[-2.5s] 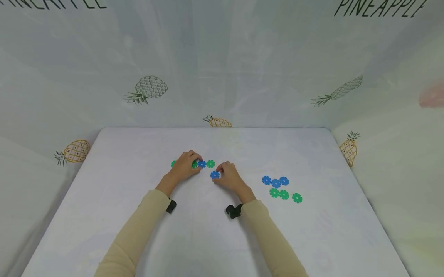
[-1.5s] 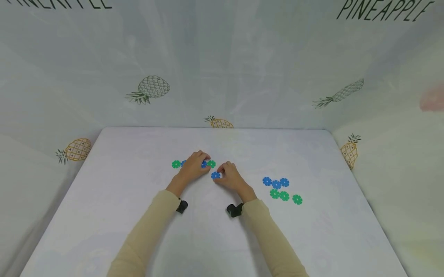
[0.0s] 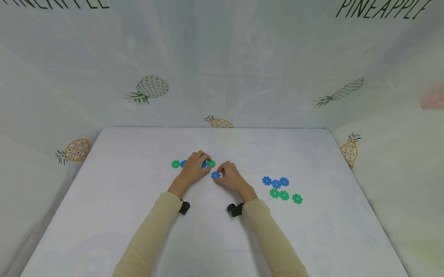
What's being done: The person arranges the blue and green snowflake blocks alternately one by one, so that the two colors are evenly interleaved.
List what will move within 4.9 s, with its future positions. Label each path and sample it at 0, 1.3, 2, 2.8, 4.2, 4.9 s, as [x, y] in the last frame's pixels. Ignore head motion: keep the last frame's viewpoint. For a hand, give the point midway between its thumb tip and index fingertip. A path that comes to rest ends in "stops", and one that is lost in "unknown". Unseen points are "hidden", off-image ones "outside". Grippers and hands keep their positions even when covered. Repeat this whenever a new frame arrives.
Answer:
blue snowflake block: [216, 175] [223, 164] stops
right hand: [217, 178] [223, 165] [221, 166] [221, 165] [225, 172] [271, 187]

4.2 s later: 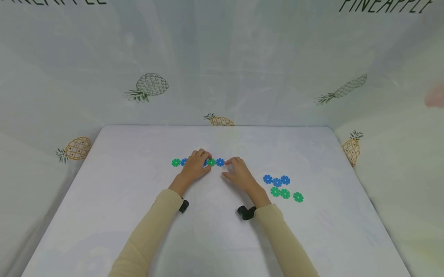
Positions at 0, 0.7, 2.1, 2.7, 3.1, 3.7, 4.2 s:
right hand: [225, 171] [272, 186] [303, 202] stops

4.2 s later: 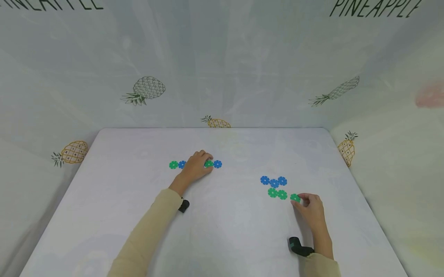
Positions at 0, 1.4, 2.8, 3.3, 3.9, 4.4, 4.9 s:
green snowflake block: [295, 198] [295, 197] [293, 197] [267, 188] [239, 175] [230, 166] [228, 163]
right hand: [301, 202] [301, 202] [298, 199] [271, 190] [242, 176] [232, 166] [231, 164]

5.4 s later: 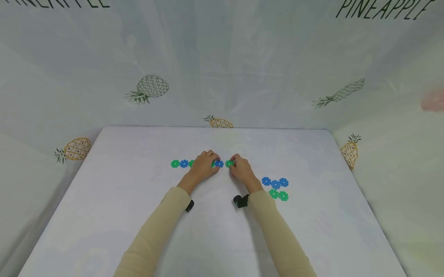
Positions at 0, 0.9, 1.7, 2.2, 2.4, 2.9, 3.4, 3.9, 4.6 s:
right hand: [231, 164] [230, 164] [230, 164] [230, 164] [230, 164] [231, 164] [237, 173] [261, 183] [291, 185]

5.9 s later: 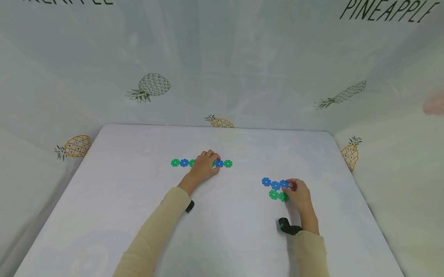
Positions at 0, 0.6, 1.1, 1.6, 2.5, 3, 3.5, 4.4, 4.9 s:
blue snowflake block: [284, 183] [284, 184] [285, 183] [285, 184] [285, 184] [285, 184] [285, 184] [279, 181] [249, 173]
left hand: [220, 165] [220, 165] [222, 164] [227, 164] [230, 165] stops
right hand: [289, 187] [290, 187] [291, 187] [291, 187] [291, 188] [291, 188] [291, 188] [286, 184] [255, 175]

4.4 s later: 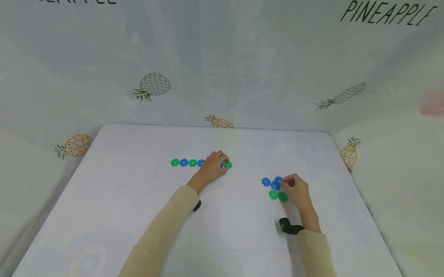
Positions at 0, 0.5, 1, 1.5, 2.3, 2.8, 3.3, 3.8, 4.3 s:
blue snowflake block: [278, 181] [249, 173] [240, 167] [238, 166] stops
right hand: [286, 184] [255, 175] [246, 169] [244, 168] [241, 167] stops

